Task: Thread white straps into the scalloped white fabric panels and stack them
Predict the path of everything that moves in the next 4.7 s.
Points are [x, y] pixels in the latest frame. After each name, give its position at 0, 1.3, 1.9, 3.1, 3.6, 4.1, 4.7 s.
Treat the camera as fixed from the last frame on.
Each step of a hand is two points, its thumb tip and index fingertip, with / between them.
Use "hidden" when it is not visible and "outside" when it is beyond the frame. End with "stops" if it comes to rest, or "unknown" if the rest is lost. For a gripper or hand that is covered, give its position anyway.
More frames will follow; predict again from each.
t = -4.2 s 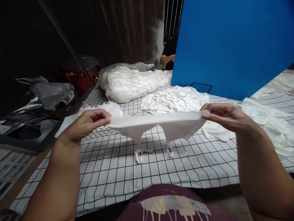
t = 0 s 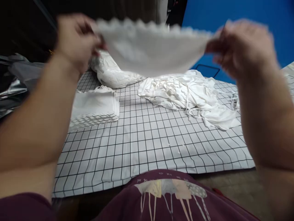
white scalloped fabric panel with straps: [154, 49] [158, 144] [156, 140] [157, 140] stops
left hand: [95, 32]/[97, 30] [176, 127]/[178, 122] [174, 127]/[178, 121] [174, 125]/[179, 115] unknown
right hand: [225, 25]/[217, 34] [169, 113]/[174, 115] [189, 143]/[184, 144] [198, 151]/[193, 153] [179, 120]/[177, 123] [174, 125]/[173, 127] [174, 124]/[173, 128]

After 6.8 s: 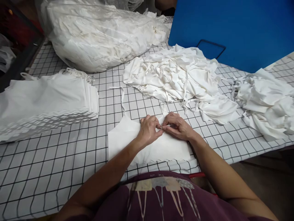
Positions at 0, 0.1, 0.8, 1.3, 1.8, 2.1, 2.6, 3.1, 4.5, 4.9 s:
left hand: [163, 130]/[159, 131] [162, 130]/[159, 131] [163, 130]/[160, 131] [163, 131]/[160, 131] [162, 131]/[159, 131] [162, 131]/[159, 131] [164, 130]/[160, 131] [164, 132]/[160, 131] [162, 124]/[160, 127] [161, 128]/[163, 121]
right hand: [164, 128]/[165, 129] [163, 128]/[164, 129] [165, 127]/[166, 129] [165, 129]/[165, 129] [164, 129]/[164, 129] [164, 129]/[164, 129] [164, 128]/[164, 129] [168, 122]/[171, 122] [165, 131]/[169, 130] [169, 124]/[167, 123]

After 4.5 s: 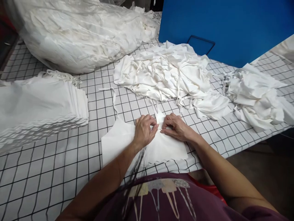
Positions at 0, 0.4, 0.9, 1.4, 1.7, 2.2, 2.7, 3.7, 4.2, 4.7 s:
white scalloped fabric panel with straps: [145, 145] [145, 145] [147, 147] [139, 150] [134, 155] [136, 154] [138, 151] [134, 151] [132, 150] [134, 150]
left hand: [158, 125]/[156, 128] [157, 129]/[158, 121] [159, 142]/[159, 127] [130, 135]/[132, 125] [130, 135]/[133, 124] [130, 134]/[132, 122] [132, 137]/[132, 121] [119, 125]/[126, 115] [110, 117]/[118, 118] [110, 117]/[113, 112]
right hand: [161, 132]/[165, 130] [164, 124]/[162, 123] [158, 102]/[158, 99] [110, 115]/[114, 115] [107, 155]/[99, 153] [122, 148]/[131, 146] [131, 139]/[140, 141] [121, 133]/[127, 132] [133, 141]/[137, 144] [132, 133]/[135, 135]

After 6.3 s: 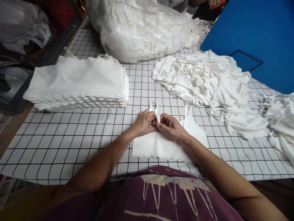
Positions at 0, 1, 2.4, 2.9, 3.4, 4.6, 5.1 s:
white scalloped fabric panel with straps: [167, 141] [172, 143] [180, 145] stops
white scalloped fabric panel with straps: hidden hidden [246, 106] [274, 144] [252, 103] [226, 110] [236, 153]
left hand: [159, 127]/[154, 127] [162, 147]/[165, 130] [246, 100]/[220, 84] [229, 103]/[223, 106] outside/[243, 60] [252, 83]/[222, 83] [167, 107]/[169, 105]
right hand: [157, 124]/[159, 123] [149, 93]/[149, 89] unknown

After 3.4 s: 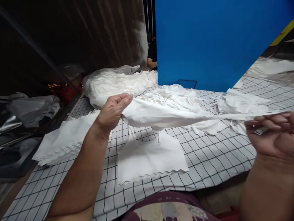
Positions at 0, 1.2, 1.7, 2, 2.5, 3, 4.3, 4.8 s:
white scalloped fabric panel with straps: [158, 116] [158, 123] [176, 148] [172, 162] [174, 162] [169, 158] [134, 104] [142, 117]
left hand: [133, 95]/[132, 106] [145, 110]/[141, 112] [124, 132]/[125, 131] [117, 174]/[123, 166] [160, 153]/[158, 151] [137, 117]/[134, 116] unknown
right hand: [292, 113]/[292, 124] [282, 97]/[273, 102] unknown

